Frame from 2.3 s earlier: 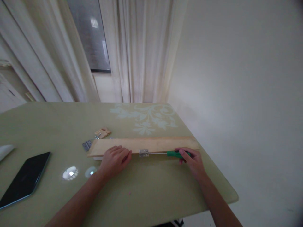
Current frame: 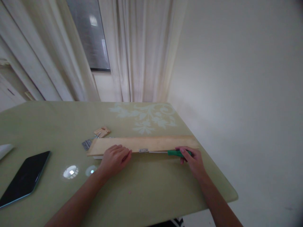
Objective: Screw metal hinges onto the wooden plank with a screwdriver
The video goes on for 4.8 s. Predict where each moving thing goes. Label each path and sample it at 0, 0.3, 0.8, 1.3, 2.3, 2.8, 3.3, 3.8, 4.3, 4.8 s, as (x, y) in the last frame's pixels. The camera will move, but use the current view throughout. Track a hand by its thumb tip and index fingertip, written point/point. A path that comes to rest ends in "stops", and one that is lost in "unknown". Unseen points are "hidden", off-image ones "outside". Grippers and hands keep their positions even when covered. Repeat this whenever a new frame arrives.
right hand: (180, 147)/(176, 150) (180, 147)/(175, 150) (179, 147)/(175, 150) (179, 148)/(175, 150) (176, 151)/(173, 150) (179, 148)/(176, 150) (179, 148)/(175, 150) (178, 148)/(175, 149) (178, 147)/(174, 151) (175, 153)/(174, 149)

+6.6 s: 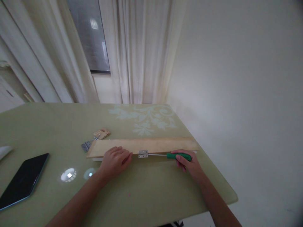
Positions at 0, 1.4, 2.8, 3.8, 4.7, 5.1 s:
green-handled screwdriver: (170, 156) (170, 154) (170, 156) (168, 154) (143, 137) (147, 134)
left hand: (131, 153)/(125, 161) (131, 153)/(126, 160) (131, 153)/(126, 160) (136, 155)/(127, 159) (135, 155)/(138, 151) (134, 154)/(138, 151)
right hand: (175, 155)/(171, 153) (176, 155)/(172, 152) (176, 156)/(171, 154) (175, 157)/(170, 152) (137, 127)/(143, 131) (141, 126)/(148, 129)

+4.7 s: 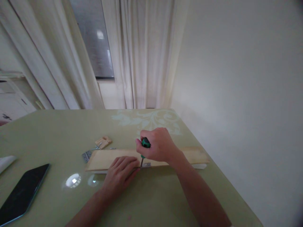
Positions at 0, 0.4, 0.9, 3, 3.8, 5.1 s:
green-handled screwdriver: (144, 150) (148, 147) (144, 144) (142, 147) (146, 142) (148, 141)
right hand: (137, 139)/(145, 143) (143, 137)/(150, 141) (135, 145)/(139, 138) (136, 149)/(136, 142) (138, 141)/(142, 137) (137, 139)/(145, 136)

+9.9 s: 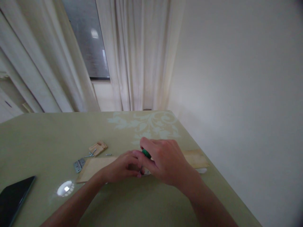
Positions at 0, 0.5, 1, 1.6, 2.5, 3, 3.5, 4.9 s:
green-handled screwdriver: (146, 155) (142, 155) (138, 158) (137, 155) (136, 156) (127, 163) (134, 162) (137, 157)
right hand: (137, 156)/(142, 155) (137, 154)/(135, 146) (132, 161)/(126, 145) (130, 153)/(125, 141) (135, 149)/(127, 137) (130, 166)/(117, 152) (129, 167)/(121, 148) (139, 162)/(126, 144)

